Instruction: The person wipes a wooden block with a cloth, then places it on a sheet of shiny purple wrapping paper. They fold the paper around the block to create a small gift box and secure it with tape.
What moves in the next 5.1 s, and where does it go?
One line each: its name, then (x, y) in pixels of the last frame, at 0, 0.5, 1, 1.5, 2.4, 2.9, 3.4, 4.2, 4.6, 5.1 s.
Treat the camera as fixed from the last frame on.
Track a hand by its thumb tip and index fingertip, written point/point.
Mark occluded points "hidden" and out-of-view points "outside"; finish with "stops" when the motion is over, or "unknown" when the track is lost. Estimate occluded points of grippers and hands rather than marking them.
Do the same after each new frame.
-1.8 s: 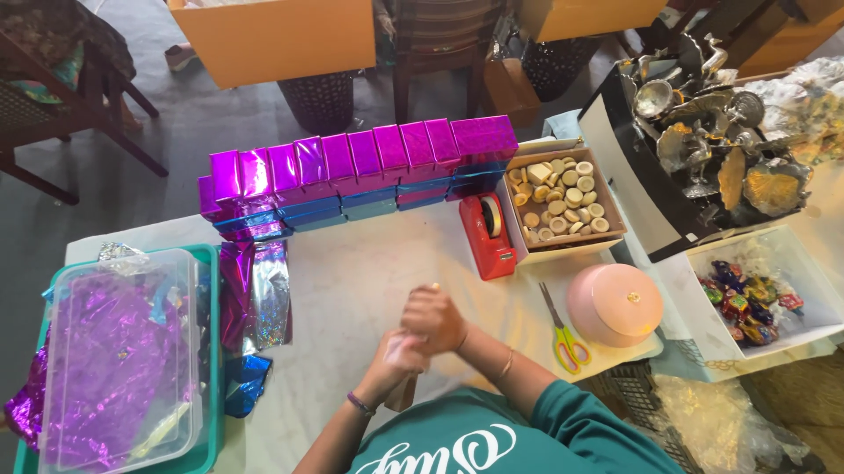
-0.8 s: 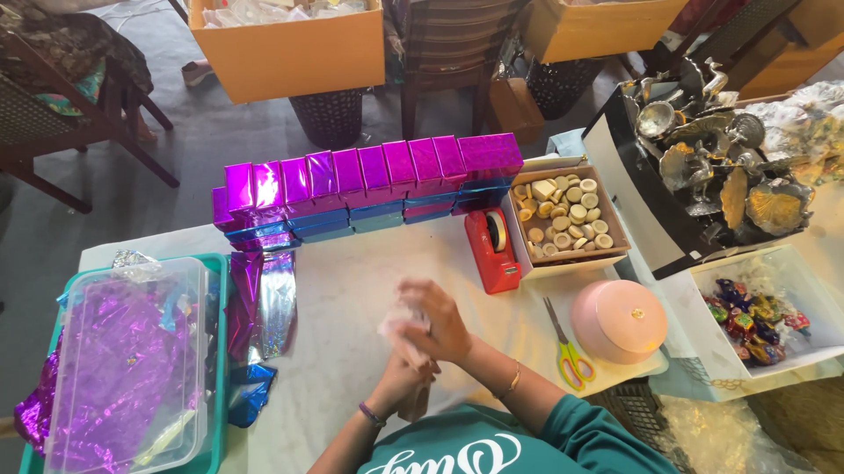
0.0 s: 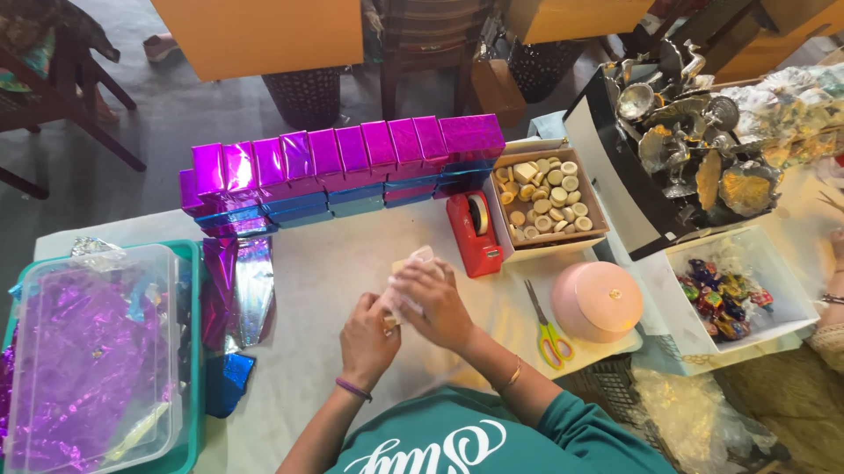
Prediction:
wooden two-hole block with swivel lid: (394, 305) (392, 322) (394, 321) (384, 314) (407, 342) (407, 343) stops
pale pink cloth: (407, 283) (418, 285) (409, 293) (418, 295) (410, 288) (413, 315) (401, 330) (415, 310) (410, 331) (402, 345)
left hand: (396, 322)/(393, 308) (393, 332)/(393, 318) (391, 330)/(393, 316) (375, 317)/(376, 310) (421, 341)/(426, 316) (420, 347)/(425, 333) (424, 342)/(418, 306) (415, 351)/(407, 288) (422, 344)/(405, 281) (423, 340)/(411, 287)
right hand: (396, 301)/(393, 281) (407, 302)/(406, 277) (398, 299)/(403, 272) (414, 288)/(420, 262) (411, 292)/(397, 268) (410, 310)/(406, 298) (404, 325)/(401, 318) (422, 298)/(422, 299) (414, 319)/(414, 317) (405, 333)/(409, 330)

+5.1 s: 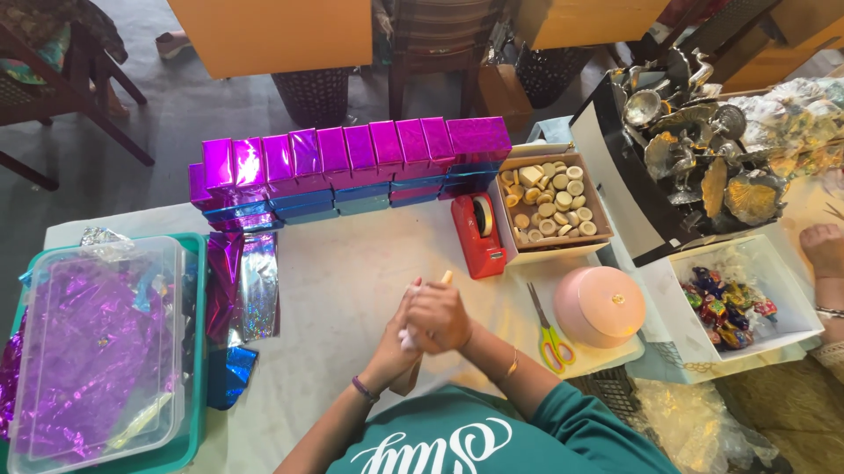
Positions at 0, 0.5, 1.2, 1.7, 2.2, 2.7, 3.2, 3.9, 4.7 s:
wooden two-hole block with swivel lid: (417, 340) (417, 339) (415, 335) (413, 335) (410, 336) (410, 337) (413, 315) (379, 297) (392, 295)
pale pink cloth: (409, 336) (403, 335) (425, 306) (428, 309) (426, 316) (426, 332) (435, 282) (395, 293) (404, 308)
left hand: (429, 333)/(418, 280) (425, 342)/(414, 275) (423, 345)/(420, 281) (426, 342)/(416, 279) (422, 343)/(413, 281) (430, 342)/(420, 283) (419, 327)/(402, 268) (378, 278)/(395, 283) (407, 284)/(402, 288)
right hand: (412, 324)/(415, 321) (413, 318)/(413, 315) (434, 288)/(435, 289) (431, 287)/(433, 286) (421, 297)/(429, 293) (419, 319)/(426, 305) (424, 286)/(416, 277) (397, 318)/(392, 306) (405, 317)/(396, 312)

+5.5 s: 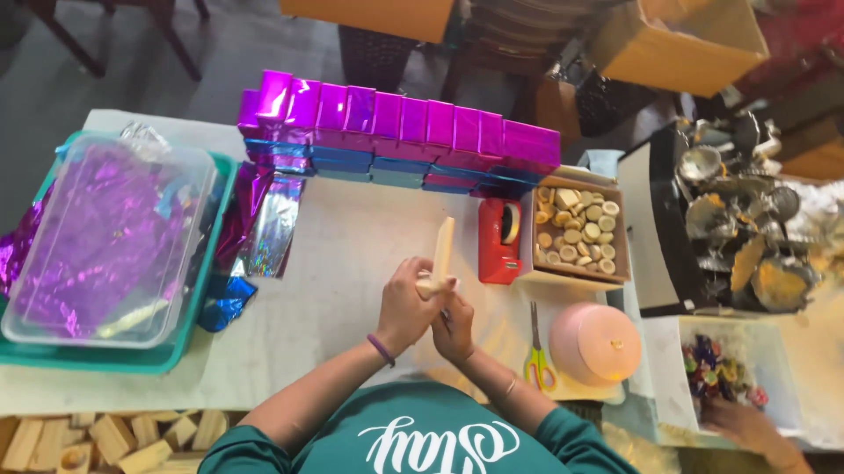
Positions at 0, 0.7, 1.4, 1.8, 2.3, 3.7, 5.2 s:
wooden two-hole block with swivel lid: (438, 274) (431, 291) (446, 292) (419, 298) (425, 298) (457, 317) (383, 269)
pale pink cloth: (447, 292) (451, 306) (454, 320) (451, 324) (450, 337) hidden (397, 306)
left hand: (451, 281)/(433, 271) (444, 300)/(422, 285) (467, 290)/(446, 277) (421, 283)/(426, 282) (433, 286)/(434, 288) (458, 334)/(452, 309) (397, 263)/(393, 271)
right hand: (428, 306)/(428, 289) (429, 318)/(425, 312) (453, 324)/(453, 303) (464, 339)/(464, 323) (457, 352)/(455, 332) (429, 345)/(421, 329) (397, 324)/(392, 309)

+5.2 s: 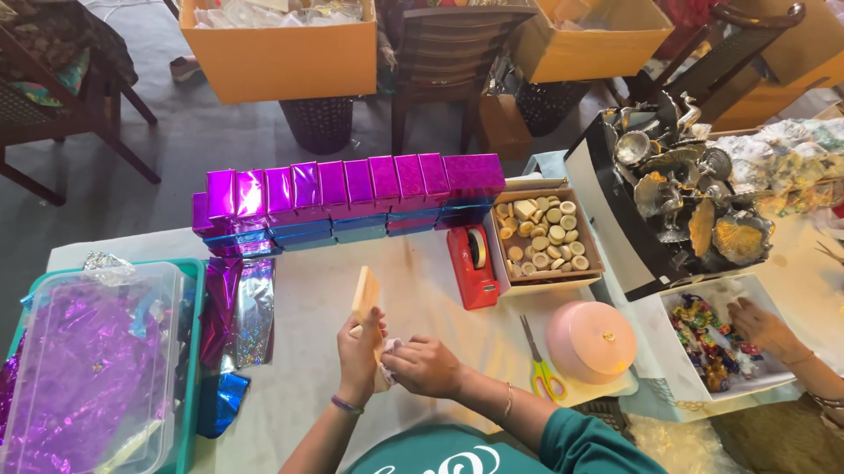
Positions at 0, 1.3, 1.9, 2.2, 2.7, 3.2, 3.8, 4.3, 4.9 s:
wooden two-hole block with swivel lid: (369, 323) (387, 332) (377, 320) (406, 327) (373, 297) (384, 326) (382, 334) (380, 344) (369, 349)
pale pink cloth: (390, 355) (402, 329) (411, 337) (426, 359) (428, 326) (413, 321) (401, 340) (405, 324) (417, 310)
left hand: (381, 314)/(380, 321) (391, 317)/(395, 320) (402, 323)/(383, 310) (428, 333)/(399, 320) (389, 306)/(369, 289) (411, 341)/(408, 331) (410, 335)/(401, 330) (410, 346)/(400, 331) (398, 347)/(386, 347)
right hand: (395, 372)/(386, 360) (402, 354)/(392, 341) (418, 343)/(409, 327) (406, 361)/(402, 347) (437, 322)/(427, 311) (419, 319)/(407, 306) (393, 341)/(387, 322) (408, 321)/(399, 302) (419, 294)/(410, 291)

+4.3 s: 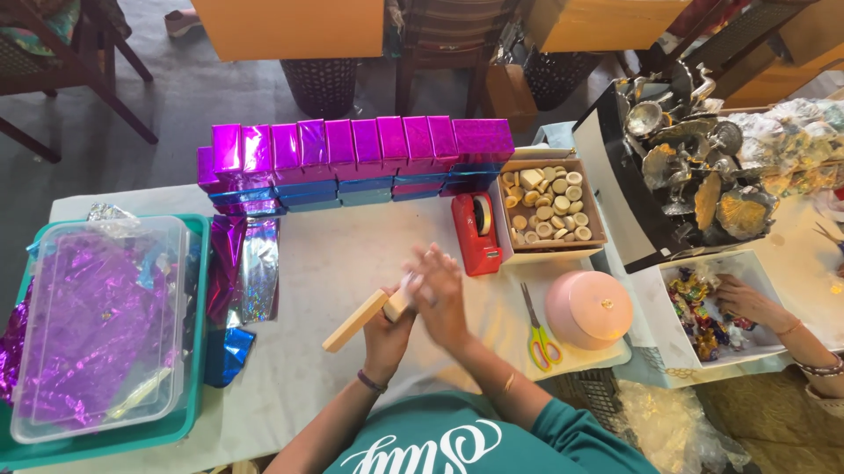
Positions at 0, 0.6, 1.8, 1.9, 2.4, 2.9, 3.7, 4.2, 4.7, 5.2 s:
wooden two-hole block with swivel lid: (386, 305) (376, 309) (360, 323) (361, 319) (364, 318) (369, 312) (391, 309) (391, 328) (361, 318) (348, 308)
pale pink cloth: (413, 286) (425, 272) (387, 336) (415, 323) (412, 327) (423, 319) (389, 285) (516, 303) (495, 295) (495, 295)
left hand: (416, 308)/(406, 294) (404, 308)/(392, 308) (359, 315)/(378, 307) (358, 312)/(374, 308) (359, 307)/(375, 307) (367, 305)/(379, 305) (403, 301)/(396, 285) (406, 318)/(388, 295) (340, 324)/(329, 288) (313, 342)/(301, 319)
right hand: (415, 282)/(408, 264) (427, 257)/(418, 254) (383, 360)/(371, 317) (404, 343)/(396, 301) (412, 321)/(404, 289) (425, 313)/(411, 282) (408, 302)/(393, 283) (458, 293)/(459, 260) (387, 315)/(386, 282) (413, 274)/(416, 244)

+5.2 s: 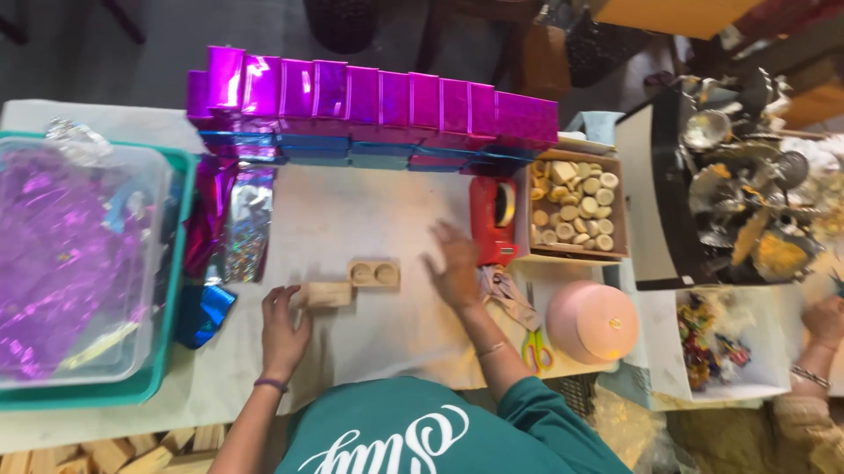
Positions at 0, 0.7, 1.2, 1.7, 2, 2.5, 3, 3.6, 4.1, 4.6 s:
pale pink cloth: (506, 294) (506, 294) (506, 294) (506, 294) (506, 294) (506, 294) (491, 278) (400, 294) (400, 281) (398, 294)
small round wooden cup: hidden (534, 207) hidden hidden hidden (384, 300) hidden hidden hidden hidden
small round wooden cup: hidden hidden hidden (546, 196) (554, 192) (406, 291) (365, 302) (386, 287) (378, 288) hidden
left hand: (307, 313)/(296, 286) (327, 311)/(324, 289) (335, 306)/(332, 286) (350, 310)/(348, 293) (354, 313)/(352, 294) (360, 286)/(385, 285) (357, 291)/(372, 289) (393, 286)/(390, 279) (380, 284)/(384, 278) (377, 295)/(387, 270)
right hand: (423, 258)/(432, 227) (532, 212)/(532, 197) (569, 210)/(594, 193) (539, 197)/(550, 191) (551, 198)/(562, 185) (406, 291)/(392, 278) (487, 289)/(494, 275) (392, 305)/(386, 289) (388, 300)/(392, 299) (395, 296)/(389, 279)

